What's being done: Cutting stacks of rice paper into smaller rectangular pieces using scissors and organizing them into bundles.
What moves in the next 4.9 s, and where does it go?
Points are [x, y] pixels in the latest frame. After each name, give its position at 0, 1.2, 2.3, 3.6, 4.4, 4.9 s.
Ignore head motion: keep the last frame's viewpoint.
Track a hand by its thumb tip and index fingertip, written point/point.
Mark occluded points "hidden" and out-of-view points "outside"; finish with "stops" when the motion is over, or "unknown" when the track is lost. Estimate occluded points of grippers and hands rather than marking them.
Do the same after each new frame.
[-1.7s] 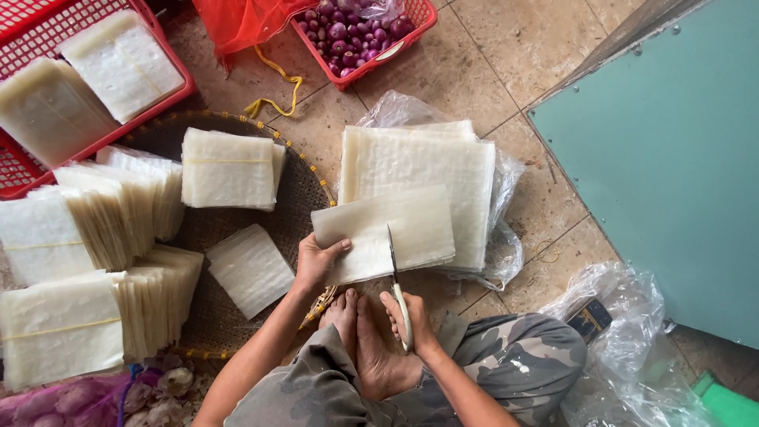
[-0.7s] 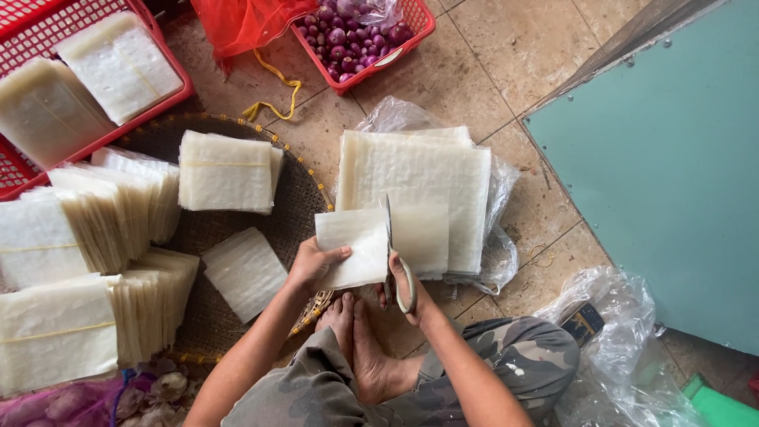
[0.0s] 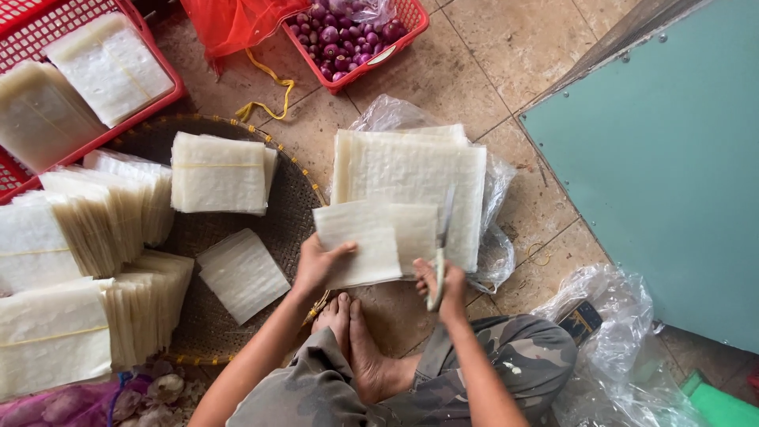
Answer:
scissors with cream handles: [440, 250] [454, 247] [476, 224] stops
rectangular rice paper stack: [358, 243] [377, 252] [240, 284] stops
translucent rice paper stack: hidden hidden [411, 201] [418, 203] [421, 203] [428, 205]
left hand: [360, 246]/[343, 240] [370, 254]/[358, 244] [367, 241]/[345, 209] [377, 212]/[357, 188] [384, 226]/[372, 208] [391, 224]/[380, 207]
right hand: [412, 259]/[421, 270] [430, 257]/[444, 248] [473, 236]/[479, 240] [473, 241]/[477, 240] stops

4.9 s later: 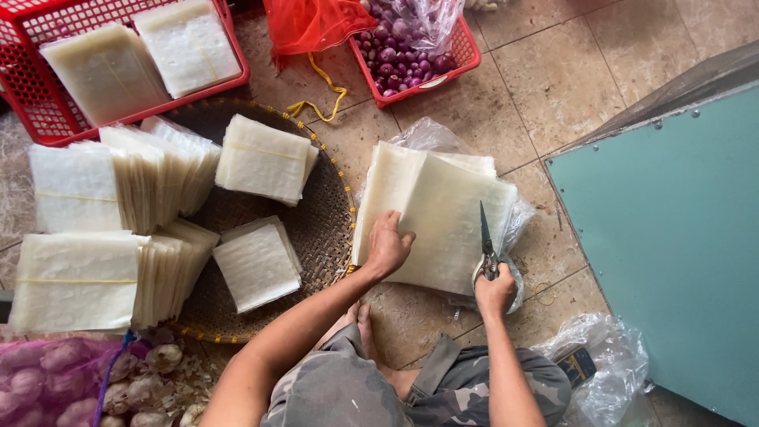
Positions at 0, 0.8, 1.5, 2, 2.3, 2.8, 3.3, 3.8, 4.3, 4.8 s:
scissors with cream handles: [489, 255] [480, 252] [503, 302] [415, 315] [419, 311] [417, 308] [418, 302] [420, 294] [431, 279] [423, 271]
translucent rice paper stack: [451, 225] [454, 225] [415, 204] [419, 199] [422, 202] [420, 207] [422, 219] [414, 233] [415, 240] [411, 238]
left hand: [412, 237]/[404, 218] [408, 244]/[409, 208] [366, 223]/[365, 206] [369, 225]/[367, 209] [371, 228]/[371, 213] [370, 233]/[369, 220] [372, 240]/[370, 227] [376, 248]/[368, 236] [378, 254]/[370, 242] [372, 250]/[364, 239]
right hand: [484, 271]/[487, 270] [477, 264]/[480, 264] [489, 308]/[489, 308] [415, 326]/[399, 319] [415, 324]/[400, 323] [410, 319]/[404, 329] [413, 312]/[402, 323] [413, 294]/[405, 320] [434, 265]/[406, 292] [422, 268]/[408, 300]

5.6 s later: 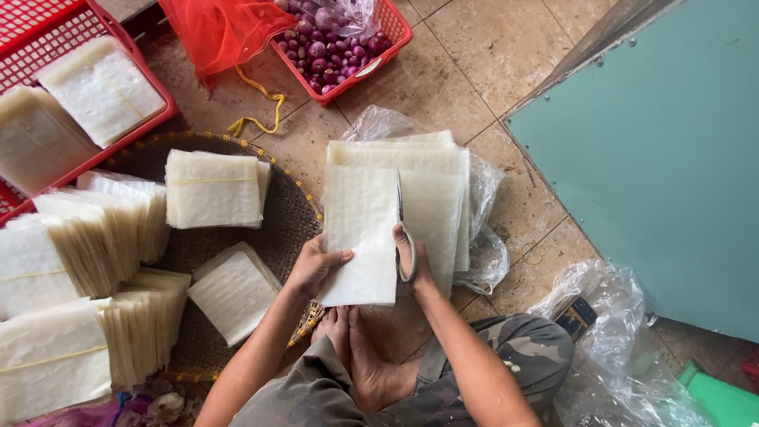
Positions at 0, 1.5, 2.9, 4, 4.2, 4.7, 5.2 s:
scissors with cream handles: [402, 230] [430, 287] [398, 279] [385, 254] [386, 255] [450, 227] [427, 228]
translucent rice paper stack: [362, 235] [351, 212] [383, 238] [345, 248] [340, 251] [396, 237] [390, 244]
left hand: [352, 253]/[342, 243] [316, 245]/[313, 233] [345, 258]/[337, 252] [337, 261]/[328, 254] [334, 264]/[324, 255] [393, 250]/[371, 235] [390, 250]/[357, 230]
right hand: [397, 221]/[389, 246] [423, 299]/[419, 306] [386, 286]/[395, 308] [382, 247]/[379, 283] [383, 254]/[385, 286] [419, 245]/[441, 238] [409, 248]/[428, 247]

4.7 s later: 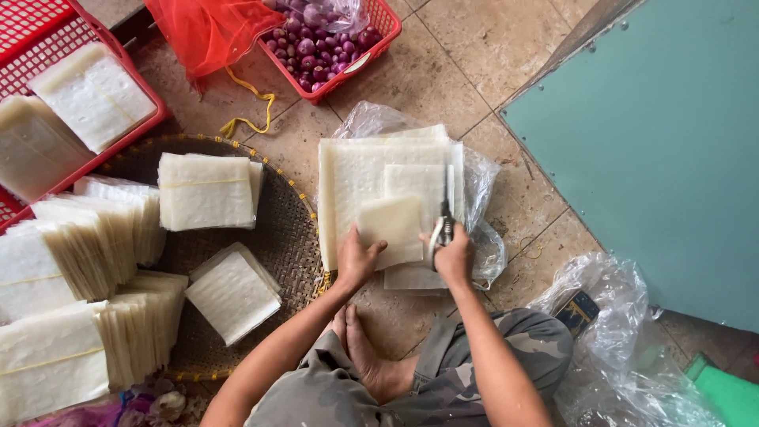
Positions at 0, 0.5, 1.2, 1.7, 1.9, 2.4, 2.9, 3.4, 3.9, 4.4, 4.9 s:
scissors with cream handles: [445, 219] [422, 221] [472, 216] [461, 228] [459, 230] [484, 223] [417, 251] [507, 232] [504, 238] [403, 292] [400, 285]
translucent rice paper stack: [390, 230] [385, 238] [225, 300] stops
rectangular rice paper stack: [421, 219] [421, 219] [421, 219] [421, 219] [421, 219] [436, 220] [408, 237] [414, 242] [381, 221] stops
left hand: [388, 244]/[366, 229] [385, 244]/[352, 225] [219, 311]/[179, 311] [393, 267]/[376, 242] [398, 261]/[381, 241] [385, 257]/[370, 233] [373, 243]/[367, 220] [364, 246]/[361, 240] [344, 234]/[343, 232] [335, 238]/[334, 234] [338, 242]/[336, 236]
right hand: [414, 238]/[436, 231] [404, 241]/[423, 240] [463, 226]/[472, 229] [457, 238]/[464, 244] [444, 247]/[460, 249] [454, 238]/[479, 241] [433, 238]/[434, 235] [465, 234]/[487, 235] [477, 246]/[478, 259] [403, 307]/[392, 301] [393, 301]/[393, 310]

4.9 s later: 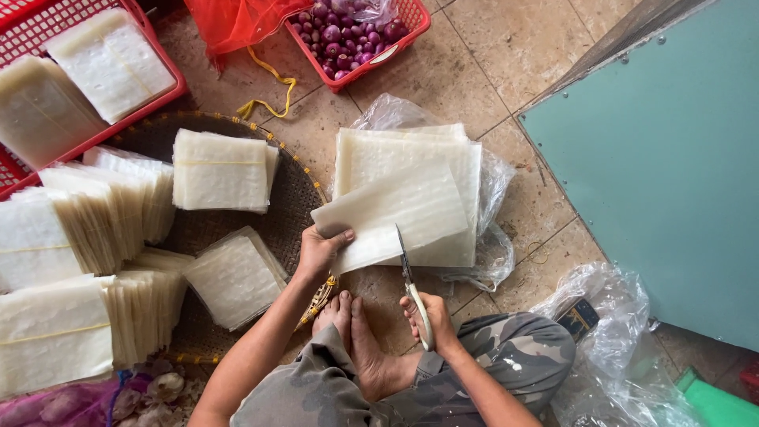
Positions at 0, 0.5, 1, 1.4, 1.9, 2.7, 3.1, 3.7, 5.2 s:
scissors with cream handles: [410, 285] [407, 272] [402, 257] [400, 258] [418, 244] [447, 219] [446, 217] [489, 217] [507, 239]
rectangular rice paper stack: [390, 217] [387, 227] [381, 232] [351, 241] [360, 240] [410, 233] [408, 235] [232, 289] [237, 290]
large square rice paper stack: hidden hidden hidden hidden hidden [404, 199] [404, 199] [404, 199] [426, 228]
left hand: [351, 237]/[349, 231] [355, 242]/[346, 238] [351, 246]/[342, 238] [343, 249]/[334, 242] [356, 247]/[346, 238] [401, 233]/[374, 218] [407, 243]/[382, 218] [230, 298]/[204, 298] [382, 228]/[355, 206]
right hand: [403, 300]/[401, 309] [398, 277]/[400, 294] [403, 256]/[398, 289] [408, 261]/[393, 288] [408, 242]/[404, 265] [422, 242]/[446, 238] [422, 238]/[442, 237] [463, 228]/[478, 231] [474, 253]/[493, 253]

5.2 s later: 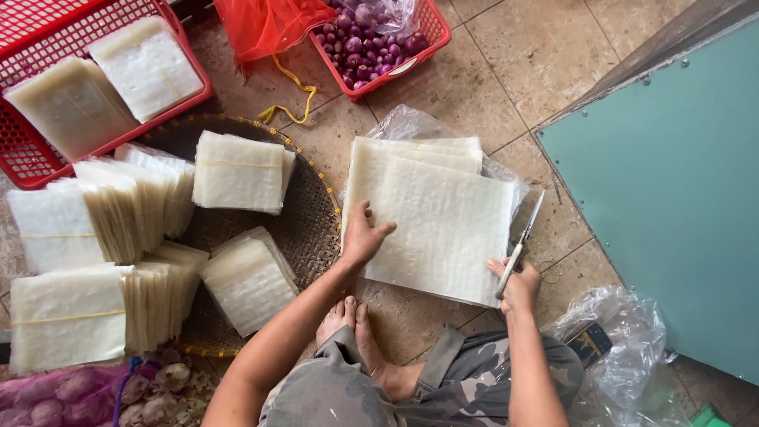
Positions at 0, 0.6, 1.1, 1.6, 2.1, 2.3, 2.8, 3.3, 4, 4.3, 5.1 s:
scissors with cream handles: [519, 247] [512, 248] [521, 248] [535, 231] [514, 237] [470, 295] [417, 291] [415, 292] [414, 277] [415, 275] [413, 267]
large square rice paper stack: [439, 230] [436, 233] [448, 220] [457, 229] [399, 191] [377, 184] [397, 184] [398, 189] [406, 207] [396, 216] [399, 222]
left hand: [395, 228]/[369, 205] [387, 235]/[384, 223] [397, 239]/[393, 224] [387, 230]/[384, 223] [362, 220]/[359, 217] [344, 218]/[341, 214] [359, 223]/[357, 219] [361, 225]/[357, 220] [369, 238]/[360, 230] [369, 241]/[360, 233] [364, 244]/[356, 234]
right hand: [486, 259]/[505, 260] [479, 266]/[500, 264] [486, 258]/[505, 257] [490, 227]/[505, 221] [482, 243]/[500, 246] [469, 300]/[454, 307] [417, 305]/[403, 303] [414, 314]/[407, 318] [408, 278]/[403, 301] [415, 271]/[401, 302] [413, 262]/[400, 296]

